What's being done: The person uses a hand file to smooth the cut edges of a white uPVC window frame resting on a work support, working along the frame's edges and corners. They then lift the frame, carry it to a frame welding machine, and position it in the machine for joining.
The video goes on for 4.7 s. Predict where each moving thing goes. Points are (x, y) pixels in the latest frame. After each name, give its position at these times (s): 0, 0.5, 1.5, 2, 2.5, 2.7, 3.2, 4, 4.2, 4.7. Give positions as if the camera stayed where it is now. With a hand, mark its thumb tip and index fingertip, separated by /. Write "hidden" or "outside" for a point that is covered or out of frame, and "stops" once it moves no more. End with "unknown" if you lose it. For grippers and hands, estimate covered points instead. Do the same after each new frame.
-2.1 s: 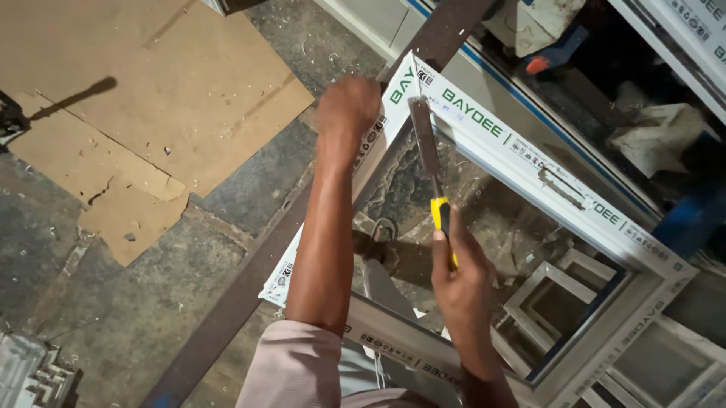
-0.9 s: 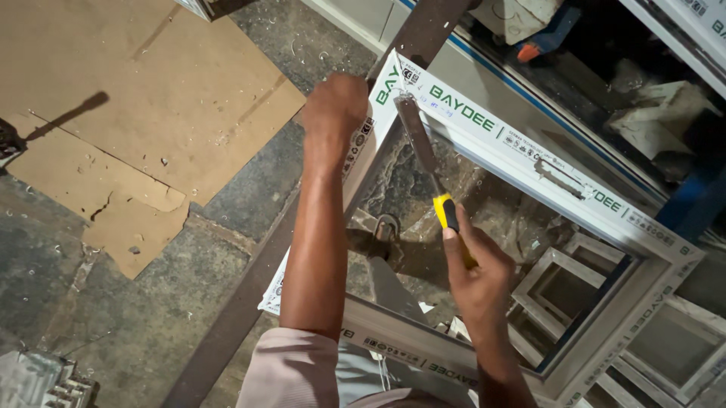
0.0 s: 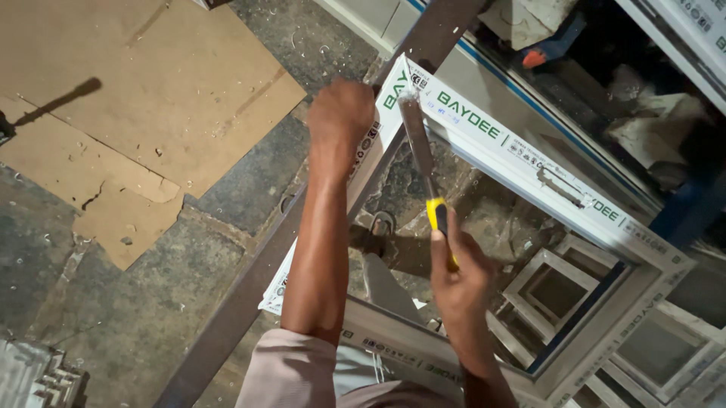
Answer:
flat file with yellow-black handle: (430, 184) (457, 185) (408, 199) (422, 190) (403, 174) (346, 82) (418, 231) (425, 201) (425, 202) (371, 87)
white uPVC window frame with BAYDEE tape: (478, 261) (497, 264) (474, 280) (475, 283) (469, 280) (474, 281) (473, 273) (472, 274) (473, 275) (474, 281)
left hand: (366, 92)/(360, 103) (366, 89)/(363, 95) (355, 108)/(351, 114) (350, 102)/(345, 115) (353, 107)/(347, 114) (347, 110)/(341, 115) (355, 97)/(344, 104) (343, 95)/(338, 102) stops
right hand: (438, 231)/(448, 206) (452, 231)/(464, 207) (422, 251)/(435, 224) (433, 247)/(448, 219) (411, 215)/(426, 187) (367, 165)/(370, 139) (430, 280)/(441, 252) (437, 252)/(448, 227) (439, 250)/(450, 225) (387, 171)/(399, 137)

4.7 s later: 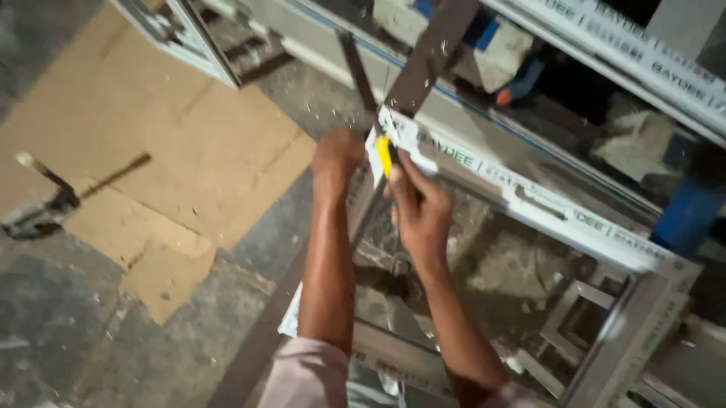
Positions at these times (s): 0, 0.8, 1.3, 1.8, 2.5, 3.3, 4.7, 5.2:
flat file with yellow-black handle: (375, 119) (466, 311) (513, 372) (582, 343) (556, 328) (590, 316) (614, 297) (593, 304)
white uPVC window frame with BAYDEE tape: (485, 283) (474, 283) (474, 283) (458, 300) (479, 327) (476, 322) (482, 308) (477, 306)
left hand: (358, 135)/(353, 141) (335, 103)/(333, 112) (469, 149)/(467, 124) (561, 267)/(568, 234) (593, 290)/(602, 250) (594, 280)/(584, 246) (612, 267)/(603, 237) (598, 260)/(588, 229)
right hand: (394, 181)/(402, 156) (440, 363)/(432, 351) (483, 389)/(489, 386) (552, 364)/(571, 360) (534, 358)/(545, 350) (570, 336)/(578, 334) (595, 312)/(584, 309) (576, 326)/(570, 318)

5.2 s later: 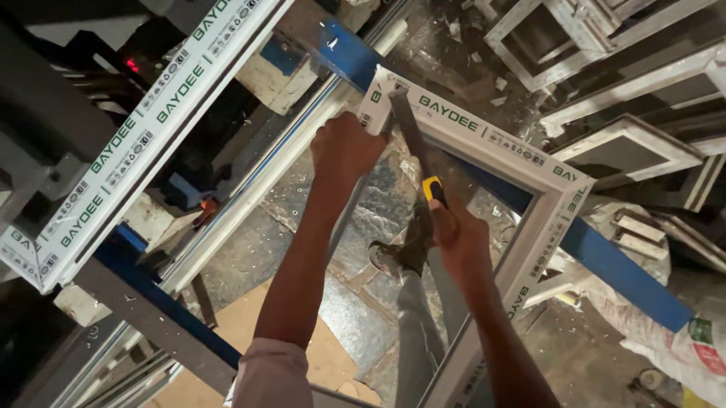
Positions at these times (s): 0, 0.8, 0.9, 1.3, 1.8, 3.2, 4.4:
flat file with yellow-black handle: (425, 168) (426, 167) (423, 164) (419, 160) (412, 152) (425, 169) (422, 167)
left hand: (386, 139)/(355, 133) (392, 136)/(358, 132) (386, 141)/(361, 135) (385, 134)/(359, 130) (389, 126)/(355, 127) (378, 129)/(339, 127) (377, 129)/(343, 124)
right hand: (437, 205)/(438, 191) (429, 199)/(436, 187) (432, 200)/(438, 183) (429, 197)/(437, 179) (420, 178)/(423, 159) (438, 205)/(446, 182) (433, 201)/(440, 182)

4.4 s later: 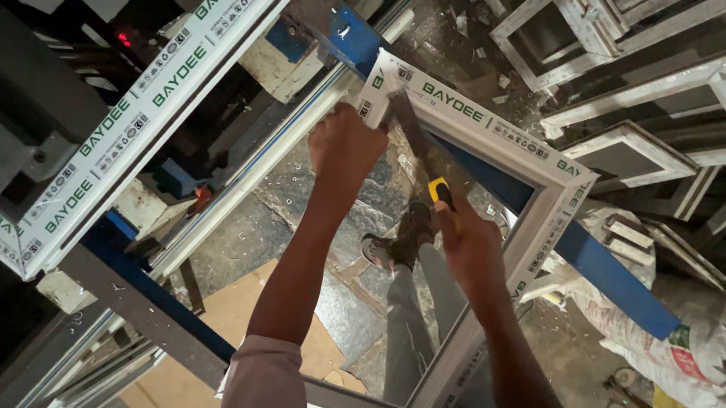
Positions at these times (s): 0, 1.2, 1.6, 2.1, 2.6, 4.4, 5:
flat file with yellow-black handle: (430, 170) (457, 225) (591, 294) outside outside hidden (445, 194)
white uPVC window frame with BAYDEE tape: (403, 261) (386, 265) (372, 273) (372, 273) (372, 273) (285, 393) (474, 333)
left hand: (385, 127)/(350, 120) (398, 169)/(376, 137) outside outside outside outside outside
right hand: (440, 206)/(446, 186) (472, 300)/(486, 317) outside outside outside unknown

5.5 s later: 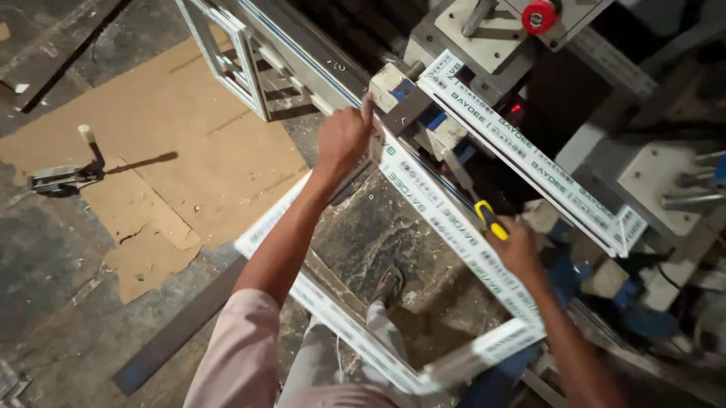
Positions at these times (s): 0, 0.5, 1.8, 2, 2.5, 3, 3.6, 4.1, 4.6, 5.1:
flat file with yellow-black handle: (474, 196) (462, 181) (403, 234) (400, 230) (397, 227) (394, 231) (413, 179) (404, 238) (398, 233) (379, 153)
white uPVC window frame with BAYDEE tape: (397, 261) (399, 276) (422, 294) (422, 294) (422, 292) (421, 297) (419, 297) (417, 296) (418, 294) (421, 305)
left hand: (371, 99)/(357, 117) (362, 96)/(349, 112) (360, 143)/(352, 153) (361, 141)/(353, 154) (360, 147)/(357, 153) (364, 158)/(362, 164) (367, 157)/(359, 166) (361, 157)/(357, 166) (362, 159)/(357, 167) (362, 166)/(359, 171)
right hand: (488, 229)/(495, 221) (470, 214)/(478, 200) (402, 264)/(414, 247) (401, 261)/(413, 243) (395, 257)/(406, 240) (393, 257)/(404, 241) (418, 208)/(415, 207) (406, 268)/(418, 257) (398, 265)/(407, 253) (384, 193)/(395, 184)

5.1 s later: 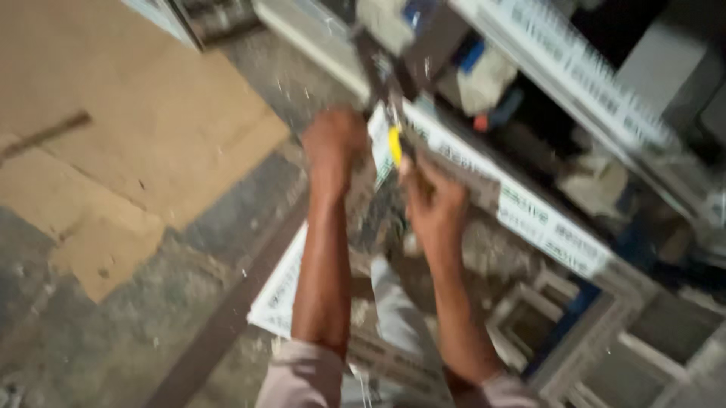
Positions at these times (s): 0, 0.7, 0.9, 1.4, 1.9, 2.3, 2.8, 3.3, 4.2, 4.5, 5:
flat file with yellow-black handle: (389, 116) (422, 231) (423, 236) (425, 232) (429, 230) (423, 230) (431, 232) (414, 224) (425, 223) (420, 213) (408, 202)
white uPVC window frame with BAYDEE tape: (454, 297) (452, 289) (453, 289) (455, 290) (458, 283) (457, 280) (458, 279) (455, 280) stops
right hand: (406, 182)/(417, 161) (435, 280)/(442, 271) (437, 282)/(444, 273) (437, 279)/(444, 268) (435, 285)/(449, 263) (429, 284)/(439, 266) (437, 286)/(448, 265) (423, 277)/(429, 257) (430, 275)/(447, 255) (428, 262)/(441, 242) (409, 252)/(423, 234)

